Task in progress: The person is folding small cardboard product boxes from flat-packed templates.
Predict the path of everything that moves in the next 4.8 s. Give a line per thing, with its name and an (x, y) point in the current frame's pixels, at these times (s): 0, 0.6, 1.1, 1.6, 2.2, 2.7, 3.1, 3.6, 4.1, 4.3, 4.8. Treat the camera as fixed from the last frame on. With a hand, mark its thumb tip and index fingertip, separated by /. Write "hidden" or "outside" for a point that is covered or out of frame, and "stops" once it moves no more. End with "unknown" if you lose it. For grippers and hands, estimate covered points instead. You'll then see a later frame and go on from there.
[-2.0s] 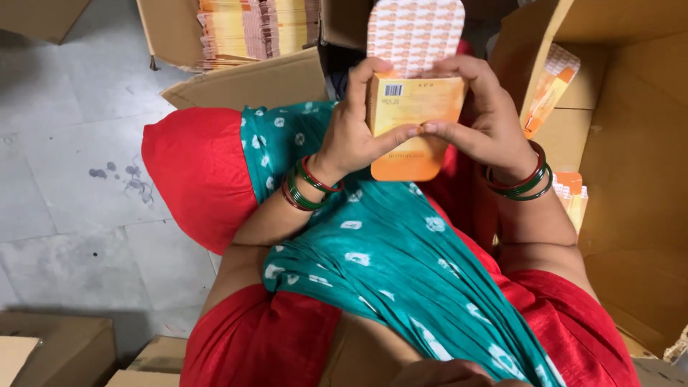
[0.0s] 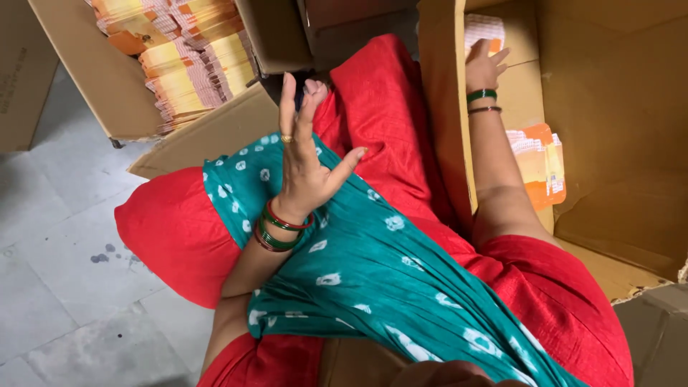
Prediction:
orange and yellow product box: (482, 37) (369, 109) (340, 144) (352, 148) (453, 54) hidden hidden hidden hidden hidden hidden
orange and yellow product box: hidden (441, 80) (441, 80) (441, 80) (477, 51) (486, 44) (526, 40) (341, 133) (341, 155) (348, 150) (340, 145)
left hand: (361, 145)/(304, 89) (390, 174)/(327, 99) (343, 144)/(308, 120) (349, 154)/(283, 95) (354, 188)/(265, 122) (360, 143)/(327, 99) (363, 142)/(339, 102) (357, 147)/(305, 82) (349, 145)/(281, 84) (360, 150)/(307, 90) (354, 150)/(316, 121)
right hand: (456, 60)/(481, 45) (366, 131)/(405, 15) (352, 107)/(359, 88) (368, 97)/(366, 83) (417, 69)/(423, 43) (470, 63)/(493, 38) outside (360, 133)/(365, 87) (371, 105)/(382, 104) (372, 98)/(370, 82) (377, 123)/(368, 99)

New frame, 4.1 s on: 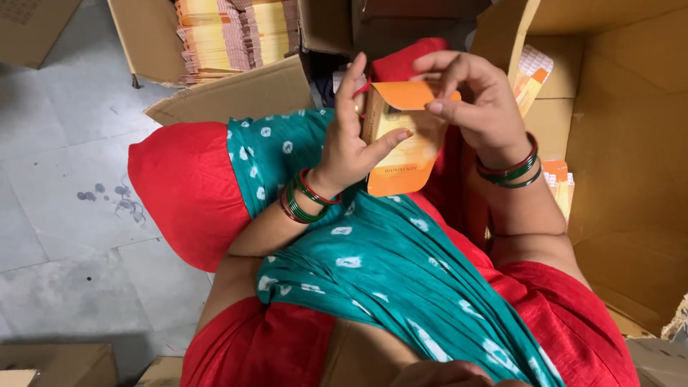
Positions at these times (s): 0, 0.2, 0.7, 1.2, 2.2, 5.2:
orange and yellow product box: (530, 82) (530, 82) (530, 82) (505, 90) (457, 106) hidden
left hand: (402, 134)/(354, 59) (410, 142)/(380, 70) (403, 141)/(379, 102) (412, 139)/(376, 66) (437, 174)/(410, 85) (427, 153)/(418, 94)
right hand: (435, 100)/(448, 100) (436, 93)/(439, 77) (436, 118)/(435, 92) unknown

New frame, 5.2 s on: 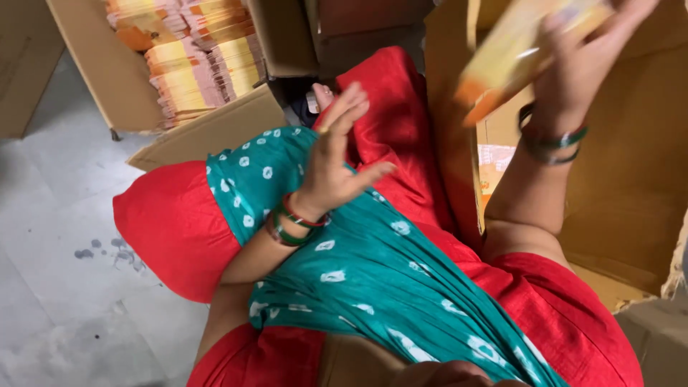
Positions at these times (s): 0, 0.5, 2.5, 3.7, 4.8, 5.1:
orange and yellow product box: (521, 52) (363, 135) hidden hidden hidden hidden
bunch of flat orange box templates: (495, 170) (495, 170) (495, 170) (502, 172) (502, 147) (515, 123)
left hand: (388, 159)/(364, 105) (368, 154)/(327, 95) (338, 144)/(321, 110) (335, 140)/(323, 115) (332, 142)/(318, 118) (331, 141)/(316, 117)
right hand: (540, 29)/outside (382, 116)/(385, 95) (521, 162)/(539, 156) (473, 171)/(485, 187) (489, 149)/(494, 136) (486, 121)/(497, 117)

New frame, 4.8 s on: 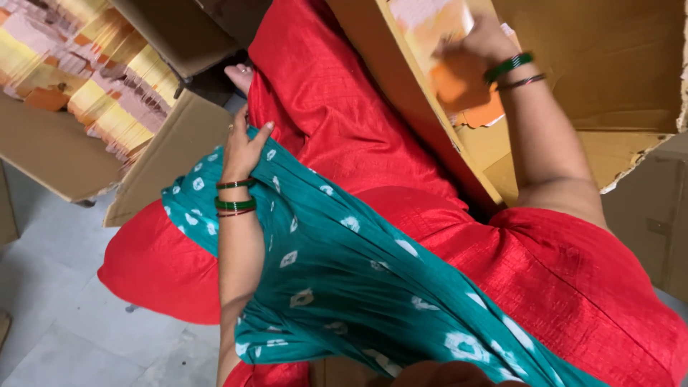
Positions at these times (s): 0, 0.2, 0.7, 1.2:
bunch of flat orange box templates: (446, 45) (457, 1) outside outside
right hand: (439, 48)/(442, 27) (428, 11)/outside (450, 4)/(446, 4) unknown

